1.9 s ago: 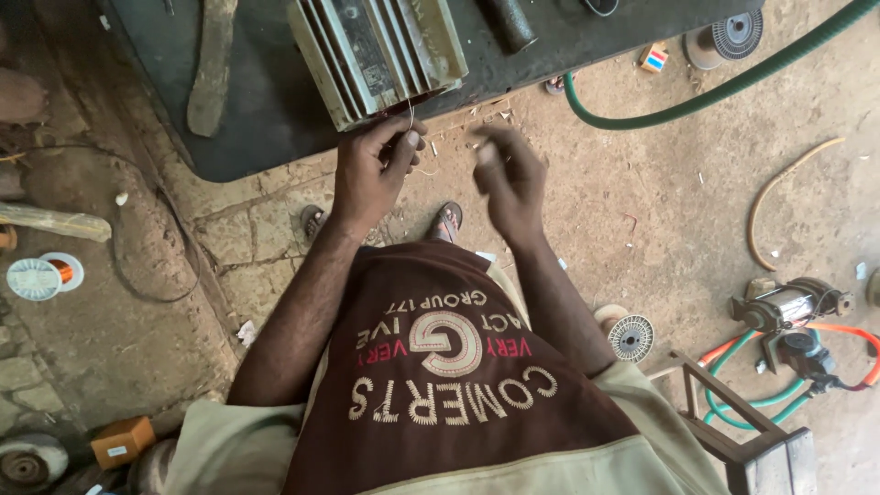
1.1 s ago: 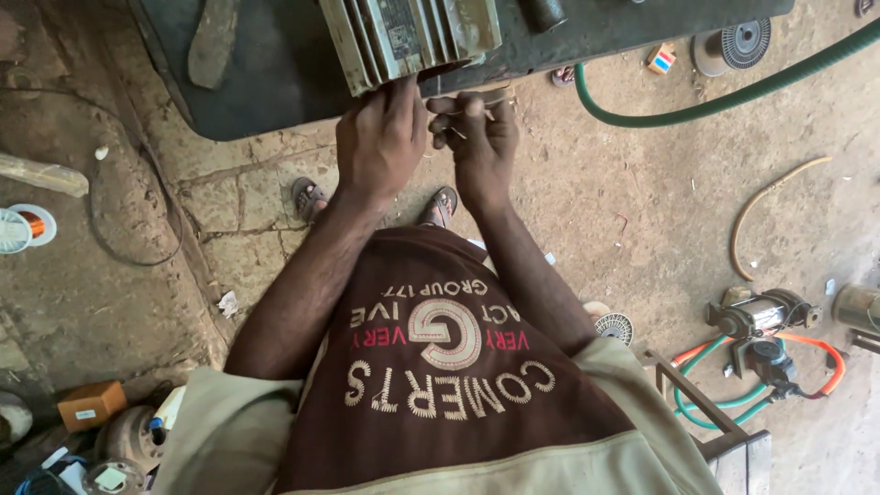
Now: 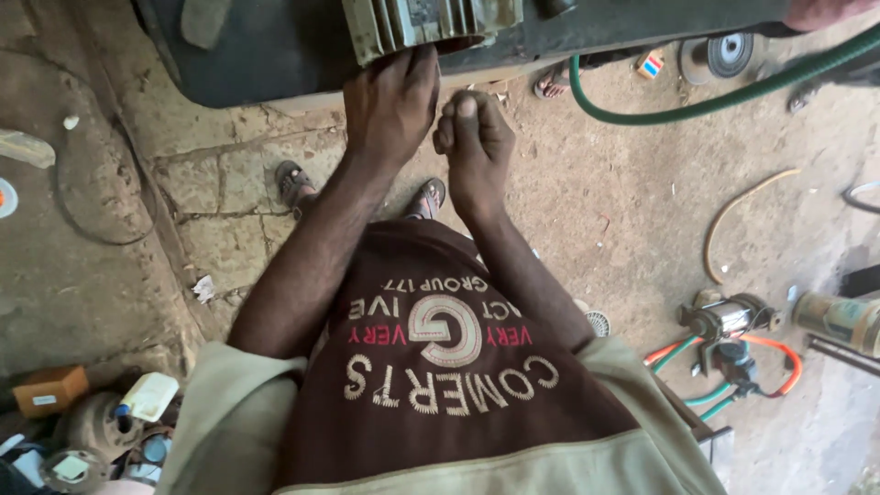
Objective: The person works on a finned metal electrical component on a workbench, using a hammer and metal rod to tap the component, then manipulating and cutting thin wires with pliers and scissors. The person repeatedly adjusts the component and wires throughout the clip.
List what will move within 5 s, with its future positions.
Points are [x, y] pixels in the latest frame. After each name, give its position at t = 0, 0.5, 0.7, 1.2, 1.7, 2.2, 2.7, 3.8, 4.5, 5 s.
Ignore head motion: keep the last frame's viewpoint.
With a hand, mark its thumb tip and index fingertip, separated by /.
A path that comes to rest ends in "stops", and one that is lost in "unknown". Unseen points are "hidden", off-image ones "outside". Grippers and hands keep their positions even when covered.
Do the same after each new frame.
thin white binding thread: [439, 110] [423, 80] [435, 82] [419, 85] [426, 73] [423, 77] [426, 78] [429, 86] [423, 85] [417, 88]
left hand: [430, 70]/[428, 45] [415, 104]/[422, 76] [426, 110]/[431, 81] [420, 107]/[417, 98] [421, 119]/[421, 105] [419, 108]/[424, 82] [416, 109]/[415, 94] [413, 117]/[416, 102] [416, 118]/[416, 103] [411, 115]/[412, 96]
right hand: [467, 105]/[449, 118] [450, 135]/[435, 140] [427, 131]/[424, 126] [487, 107]/[467, 88] [417, 103]/[423, 96] [438, 134]/[443, 145] [422, 96]/[424, 99] [441, 69]/[444, 92] [415, 103]/[444, 57] [410, 108]/[438, 52]

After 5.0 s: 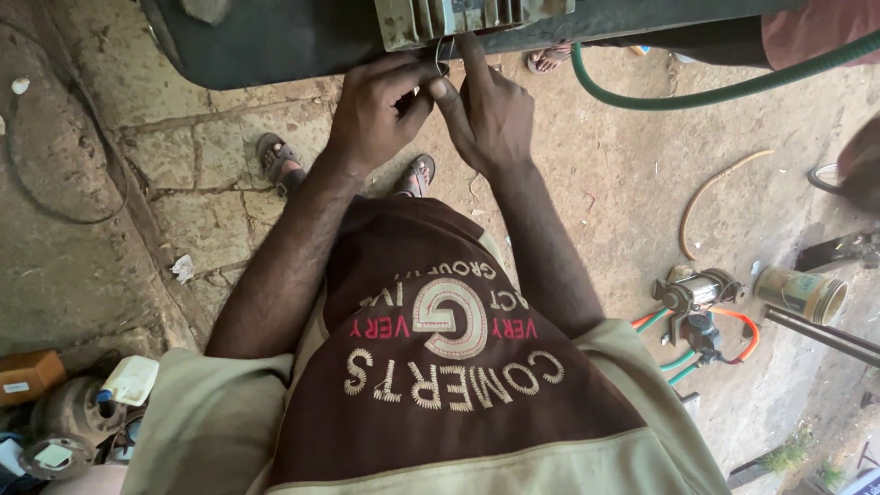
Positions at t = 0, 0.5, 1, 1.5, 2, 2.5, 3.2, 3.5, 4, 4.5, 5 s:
thin white binding thread: [440, 62] [427, 62] [423, 52] [435, 34] hidden hidden hidden hidden outside outside outside
left hand: [431, 91]/[435, 71] [426, 82]/[430, 70] [428, 74]/[427, 58] [428, 49]/[429, 52] outside outside outside outside [385, 13]/outside [382, 8]/outside [379, 3]/outside
right hand: [433, 84]/[464, 23] [432, 88]/[462, 18] [434, 83]/[460, 15] [494, 50]/outside outside unknown

